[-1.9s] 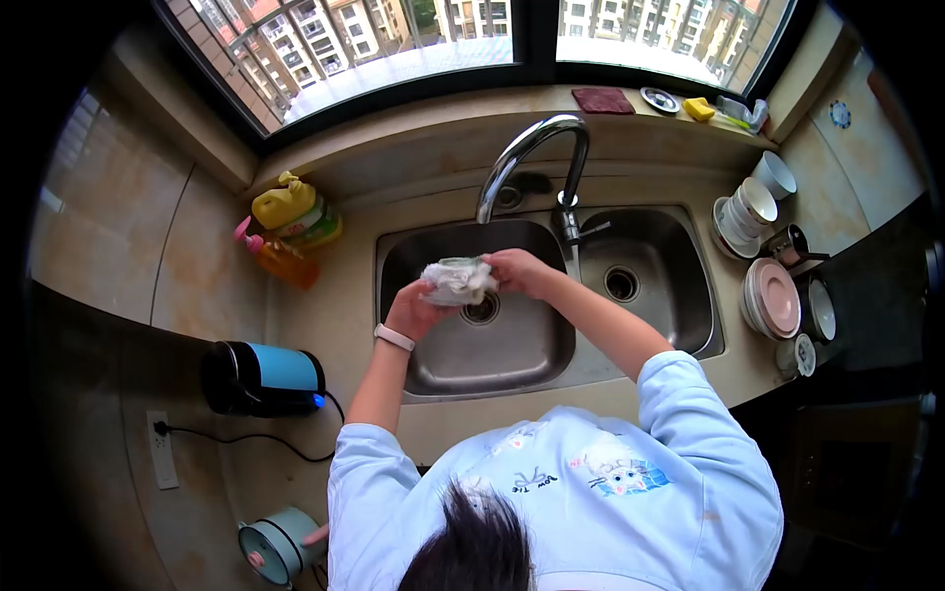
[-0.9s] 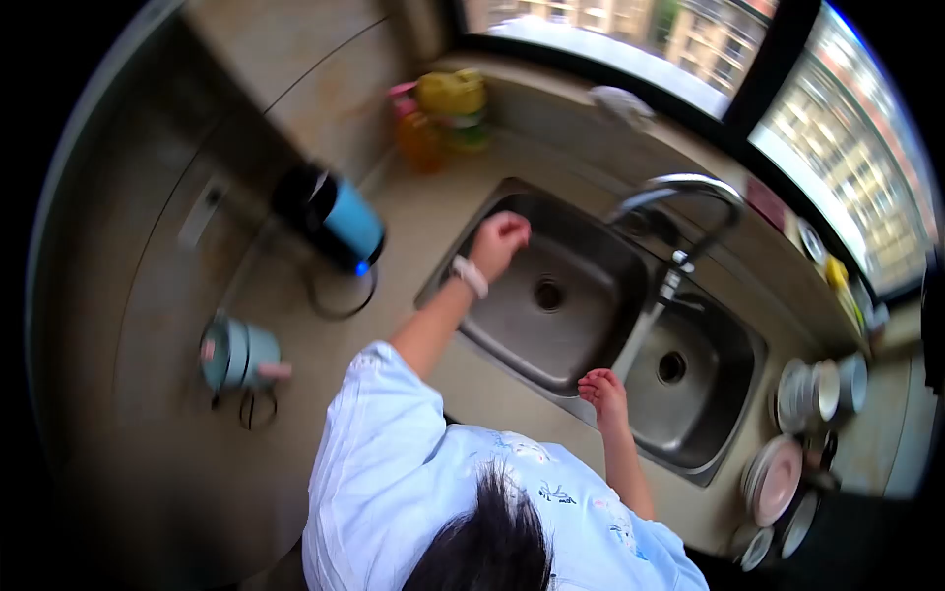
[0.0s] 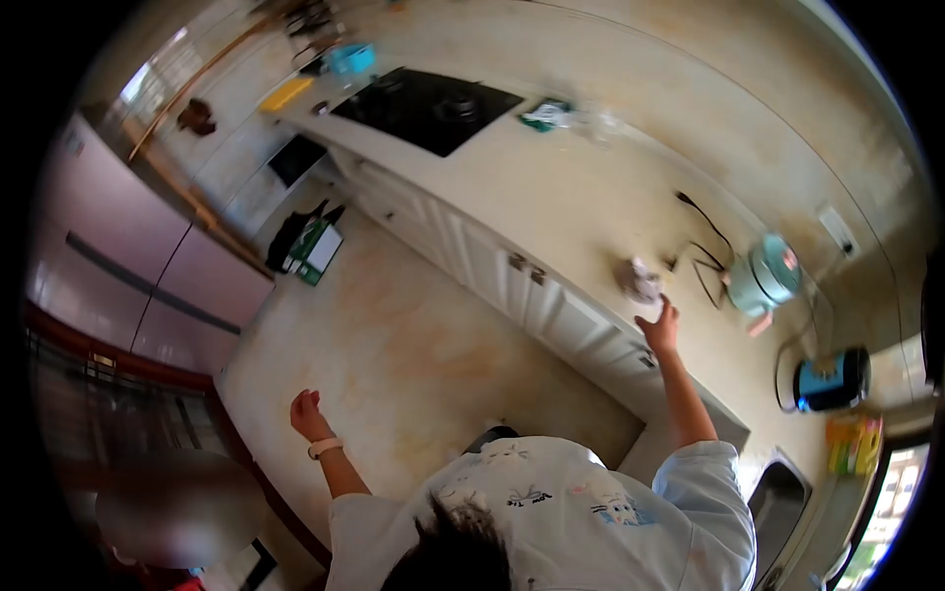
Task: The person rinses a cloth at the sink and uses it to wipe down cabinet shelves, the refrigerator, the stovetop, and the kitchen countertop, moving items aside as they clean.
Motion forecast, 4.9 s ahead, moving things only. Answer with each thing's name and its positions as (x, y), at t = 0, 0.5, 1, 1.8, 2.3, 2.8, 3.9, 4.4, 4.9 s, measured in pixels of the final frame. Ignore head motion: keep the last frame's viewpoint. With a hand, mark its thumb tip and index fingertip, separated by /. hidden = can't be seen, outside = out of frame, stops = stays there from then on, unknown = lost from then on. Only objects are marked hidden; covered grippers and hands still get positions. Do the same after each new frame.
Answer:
grey-white wiping rag: (639, 281) (599, 244) (292, 172) (279, 124) (297, 89) (299, 89) (300, 109) stops
yellow egg tray: (285, 93) (285, 93) (285, 93) (285, 93) (281, 92) (264, 108) (260, 206) (228, 232) (228, 232)
left hand: (304, 392)/(306, 390) (280, 366)/(282, 366) (289, 179)/(285, 177) (266, 136)/(267, 142) (272, 104)/(274, 111) (250, 132)/(250, 138) (285, 242)/(285, 252) (285, 295)/(290, 298) (296, 290)/(299, 297)
right hand: (635, 319)/(662, 292) (603, 238)/(608, 237) (291, 174)/(294, 175) (284, 115)/(286, 119) (299, 83)/(304, 84) (301, 81)/(307, 82) (302, 117)/(303, 108) stops

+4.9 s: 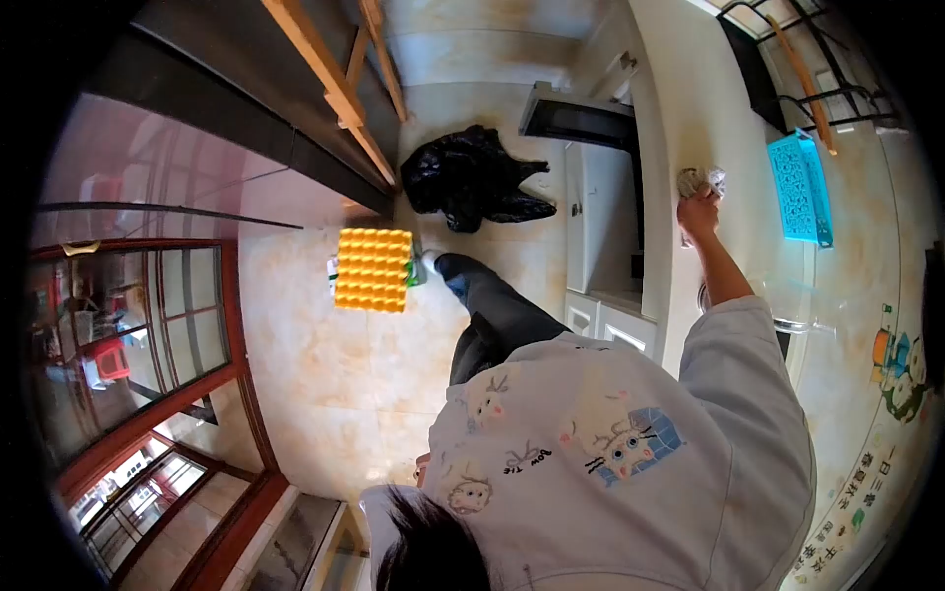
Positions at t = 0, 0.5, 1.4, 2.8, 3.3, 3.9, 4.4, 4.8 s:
grey-white wiping rag: (700, 185) (701, 187) (585, 193) (583, 190) (623, 127) (584, 117) (573, 134) (561, 139)
black microwave door: (576, 118) (576, 118) (576, 118) (576, 118) (568, 117) (554, 123) (590, 130) (598, 132)
left hand: (428, 449)/(427, 457) (389, 310)/(392, 328) (577, 172)/(578, 159) (547, 110)/(529, 86) (528, 85)/(541, 83) (531, 87)/(546, 89) (527, 114)/(551, 111) (530, 112)/(550, 116)
right hand: (686, 198)/(704, 190) (694, 194)/(709, 188) (611, 222)/(607, 232) (575, 192)/(581, 181) (612, 109)/(612, 108) (560, 112)/(557, 119) (549, 134)/(551, 135) (544, 150)/(546, 136)

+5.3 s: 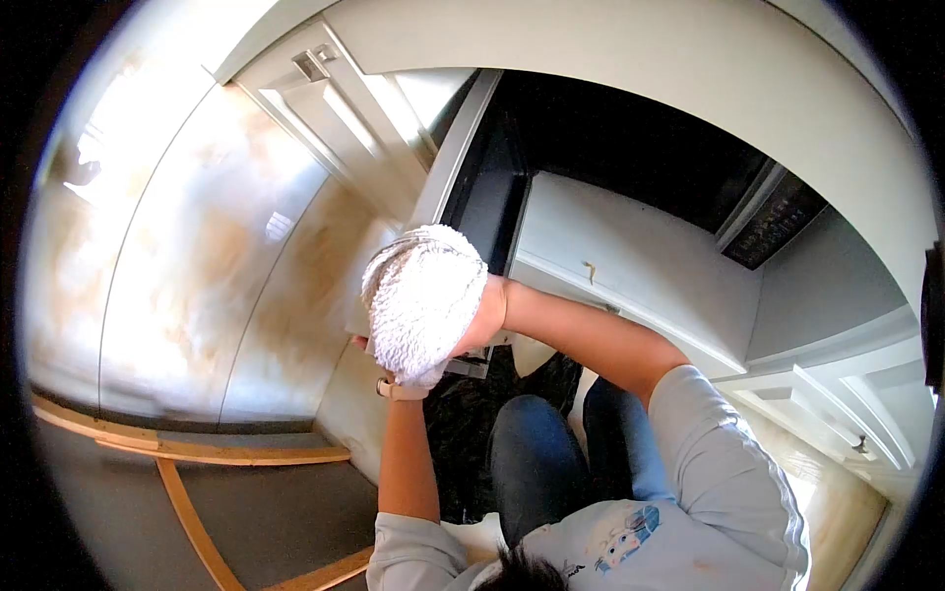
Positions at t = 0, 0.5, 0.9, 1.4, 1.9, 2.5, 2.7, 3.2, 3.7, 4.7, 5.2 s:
grey-white wiping rag: (421, 298) (508, 249) (517, 218) (743, 372) (717, 330) (654, 296) (649, 278) (676, 324) (657, 290) hidden hidden
black microwave door: (470, 214) (443, 243) (459, 251) (593, 226) (626, 170) (635, 168) stops
left hand: (378, 332)/(406, 293) (382, 333)/(386, 290) (368, 354)/(392, 300) (614, 328)/(603, 288) (759, 214)/(722, 191) (564, 361)/(549, 353) (543, 380)/(537, 375) (543, 373)/(545, 371) (600, 348)/(579, 322) unknown
right hand: (430, 351)/(386, 325) (482, 222)/(489, 198) (535, 166)/(525, 153) (744, 319)/(757, 311) (712, 312)/(722, 291) (649, 256)/(674, 245) (601, 236)/(627, 227) (675, 335)/(691, 313) (610, 281)/(612, 271) unknown

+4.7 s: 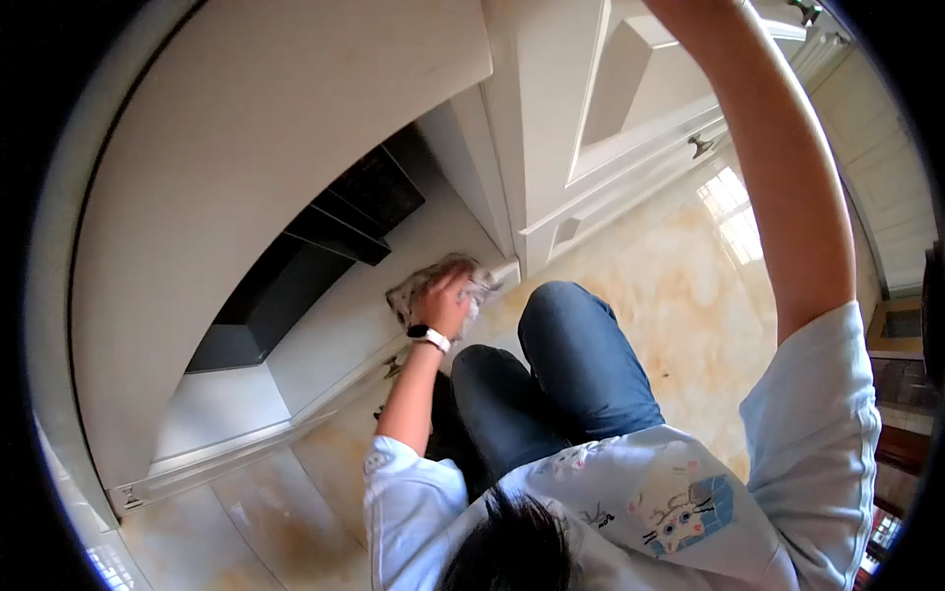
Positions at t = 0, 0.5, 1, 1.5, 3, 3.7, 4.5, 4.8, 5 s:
grey-white wiping rag: hidden hidden hidden (403, 297) (370, 378) (377, 387) (445, 329) (430, 328) (462, 319)

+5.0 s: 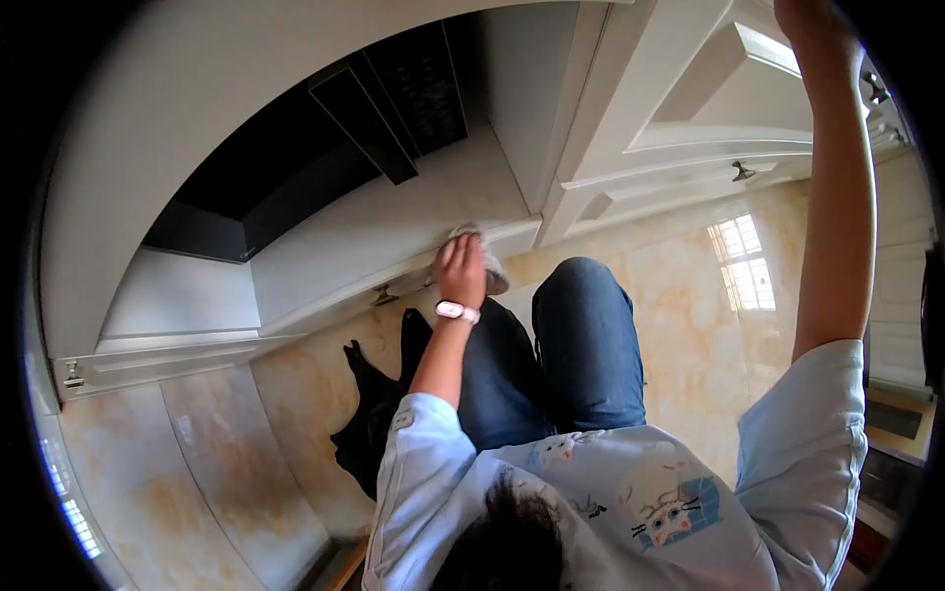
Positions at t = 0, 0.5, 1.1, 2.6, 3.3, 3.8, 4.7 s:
grey-white wiping rag: (470, 262) (476, 256) (373, 292) (333, 292) (337, 328) (396, 307) hidden
left hand: (473, 246)/(469, 238) (514, 230)/(511, 223) (333, 273)/(332, 275) (371, 285)/(365, 263) (285, 328)/(293, 307) (337, 313)/(364, 289) unknown

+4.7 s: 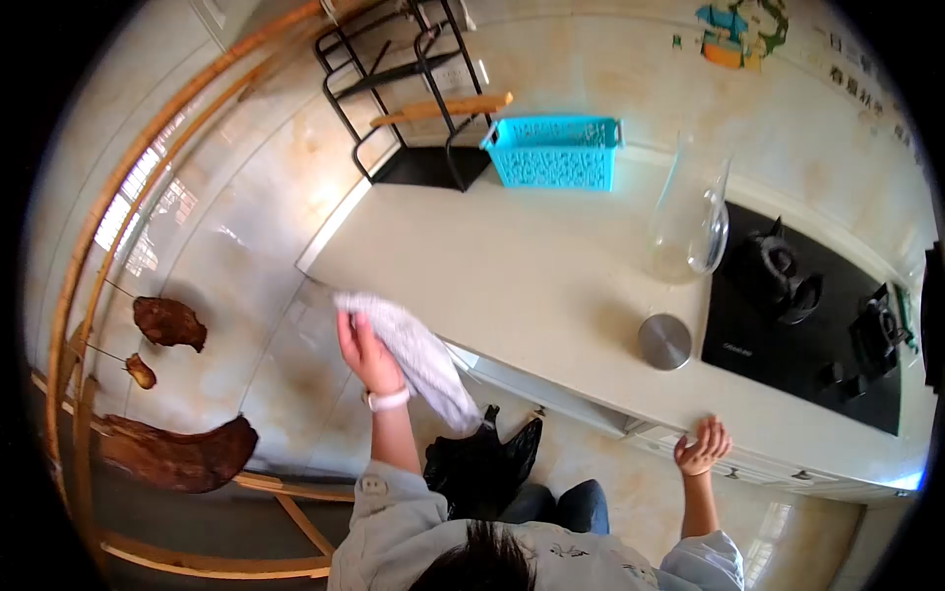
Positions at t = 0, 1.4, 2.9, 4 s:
grey-white wiping rag: (411, 355) (363, 221) (426, 220) (448, 170)
left hand: (369, 319)/(354, 301) (375, 216)/(364, 209) (435, 240)/(438, 220) (462, 170)/(463, 175)
right hand: (687, 436)/(707, 420) (728, 454)/(740, 460) (448, 145)/(446, 168) (455, 144)/(451, 163)

